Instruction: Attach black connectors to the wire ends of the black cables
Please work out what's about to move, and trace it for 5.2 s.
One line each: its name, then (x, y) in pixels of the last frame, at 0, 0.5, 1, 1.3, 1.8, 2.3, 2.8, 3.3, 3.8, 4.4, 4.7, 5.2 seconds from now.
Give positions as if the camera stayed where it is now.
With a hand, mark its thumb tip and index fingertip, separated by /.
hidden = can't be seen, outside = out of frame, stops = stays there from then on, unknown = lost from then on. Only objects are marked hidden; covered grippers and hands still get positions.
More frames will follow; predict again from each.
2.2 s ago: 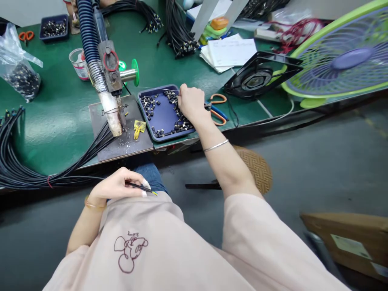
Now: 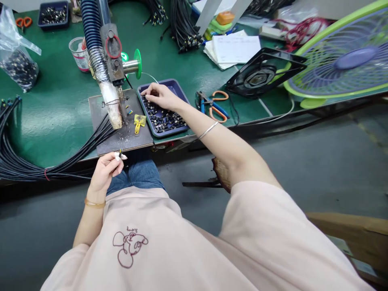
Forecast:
black cable with colored wire ends: (117, 157) (117, 157) (127, 157) (134, 156) (120, 147) (128, 147) (130, 152) (130, 152) (128, 151) (128, 145) (128, 145) (130, 150)
thin silver solder wire: (150, 77) (148, 89) (159, 93) (161, 93) (159, 98) (139, 109) (139, 111) (139, 113) stops
small black connector: hidden hidden (191, 116) (175, 115) (181, 120) (141, 140) (140, 142) (147, 139) (141, 141) (139, 140) (139, 141) (139, 144)
left hand: (124, 158)/(126, 159) (123, 156)/(125, 157) (132, 161)/(134, 159) (146, 161)/(147, 158) (128, 146)/(124, 146) (139, 146)/(135, 147) (140, 151)/(139, 150) (139, 150)/(138, 150) (139, 147)/(137, 150) (136, 142)/(137, 146) (136, 143)/(135, 145) (141, 146)/(137, 146)
right hand: (142, 98)/(149, 96) (159, 113)/(163, 111) (184, 100)/(189, 103) (174, 119)/(175, 122) (180, 119)/(184, 123) (145, 142)/(143, 145) (142, 145)/(140, 147) (148, 145)/(144, 146) (144, 145)/(146, 146) (142, 145)/(145, 147) (142, 142)/(145, 145) (142, 146)/(140, 148)

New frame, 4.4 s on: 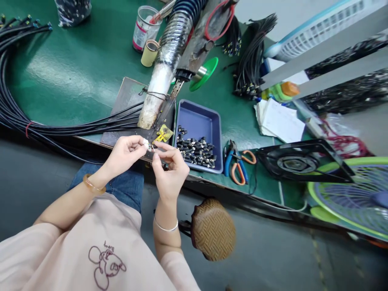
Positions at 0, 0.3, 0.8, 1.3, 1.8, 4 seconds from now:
thin silver solder wire: (175, 120) (175, 121) (174, 123) (174, 122) (176, 121) (177, 137)
small black connector: (155, 148) (154, 148) (152, 152) (153, 147) (155, 143) (153, 156)
left hand: (150, 148)/(147, 152) (150, 150)/(147, 150) (154, 156)/(148, 153) (149, 148)/(146, 154) (151, 143)/(147, 149) (151, 156)/(139, 161)

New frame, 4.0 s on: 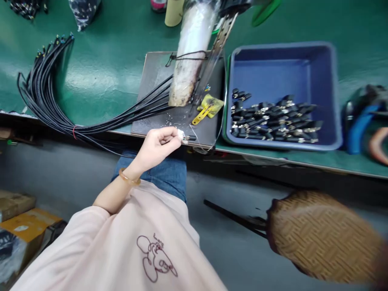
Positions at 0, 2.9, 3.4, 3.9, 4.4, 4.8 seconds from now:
black cable with colored wire ends: (172, 137) (174, 144) (175, 144) (158, 136) (165, 142) (165, 147)
thin silver solder wire: (223, 109) (223, 109) (223, 109) (223, 109) (221, 97) (211, 99)
small black connector: (191, 138) (200, 149) (199, 149) (179, 134) (189, 143) (188, 147)
left hand: (189, 139)/(174, 147) (192, 150)/(187, 147) (194, 151)/(186, 147) (175, 136)/(167, 140) (185, 146)/(177, 145) (186, 153)/(179, 150)

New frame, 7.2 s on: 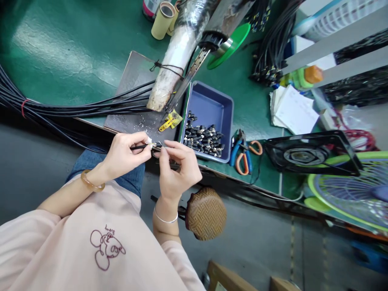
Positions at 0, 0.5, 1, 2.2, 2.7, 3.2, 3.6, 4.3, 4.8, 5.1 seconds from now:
black cable with colored wire ends: (139, 146) (141, 137) (143, 131) (144, 136) (142, 139) (143, 139) (142, 132) (145, 127) stops
thin silver solder wire: (184, 115) (184, 111) (186, 104) (186, 110) (185, 111) (184, 112) (183, 113) (187, 105) stops
small black connector: (158, 145) (157, 136) (161, 128) (163, 135) (161, 140) (162, 138) (161, 134) (163, 128) stops
left hand: (150, 148)/(146, 152) (152, 139)/(147, 144) (154, 131)/(150, 136) (154, 137)/(150, 144) (154, 141)/(152, 143) (156, 142)/(152, 143) (157, 137)/(151, 138) (159, 130)/(154, 131) (155, 126)/(152, 128) (156, 126)/(153, 129)
right hand: (162, 149)/(163, 151) (158, 141)/(155, 144) (160, 136)/(159, 141) (178, 139)/(177, 137) (160, 141)/(158, 140) (162, 140)/(160, 138) (195, 144)/(196, 139) (163, 135)/(162, 139) (162, 131)/(161, 134) (162, 130)/(162, 135)

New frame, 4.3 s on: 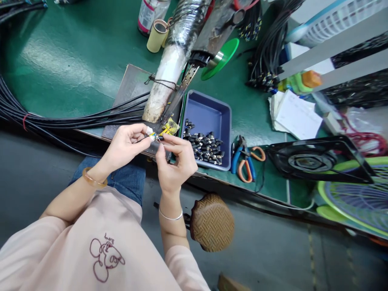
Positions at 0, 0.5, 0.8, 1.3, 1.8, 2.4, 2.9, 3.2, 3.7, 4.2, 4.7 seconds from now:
black cable with colored wire ends: (142, 137) (141, 138) (141, 138) (141, 138) (141, 138) (140, 150) (141, 154) (138, 147) (140, 139) (140, 139) (140, 147)
small black connector: (160, 138) (160, 135) (160, 135) (160, 137) (160, 137) (161, 149) (158, 154) (157, 146) (158, 136) (158, 136) (159, 147)
left hand: (155, 140)/(151, 142) (152, 136)/(149, 138) (153, 137)/(150, 139) (153, 138)/(150, 139) (153, 139)/(149, 139) (152, 151)/(151, 153) (150, 155)/(148, 160) (150, 147)/(147, 149) (151, 138)/(150, 139) (151, 138)/(150, 139) (153, 149)/(154, 147)
right hand: (160, 145)/(159, 149) (159, 141)/(158, 145) (159, 140)/(159, 145) (156, 144)/(155, 147) (156, 144)/(155, 147) (161, 150)/(161, 144) (158, 149)/(156, 153) (182, 150)/(184, 146) (158, 142)/(157, 145) (156, 147)/(155, 151) (162, 145)/(159, 145)

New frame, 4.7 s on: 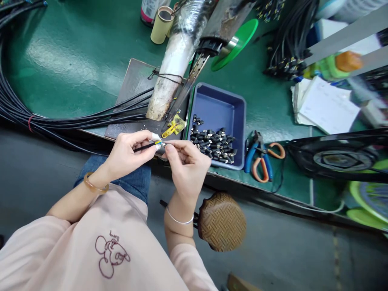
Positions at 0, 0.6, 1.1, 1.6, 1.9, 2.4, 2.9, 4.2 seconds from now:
black cable with colored wire ends: (144, 146) (141, 150) (138, 152) (138, 157) (138, 157) (138, 159) (138, 161) (138, 165)
thin silver solder wire: (190, 113) (186, 119) (185, 119) stops
small black connector: (164, 146) (162, 152) (158, 158) (158, 165) (159, 166) (161, 171) (162, 173) (160, 182)
left hand: (158, 149)/(158, 146) (159, 153)/(149, 158) (156, 153)/(148, 156) (153, 158)/(144, 169) (154, 160)/(146, 169) (157, 162)/(146, 173) (157, 164)/(143, 175) (154, 173)/(146, 181)
right hand: (167, 144)/(165, 144) (164, 153)/(157, 147) (160, 160)/(153, 154) (161, 157)/(157, 159) (161, 159)/(157, 161) (159, 159)/(157, 161) (160, 160)/(156, 161) (157, 167)/(152, 169)

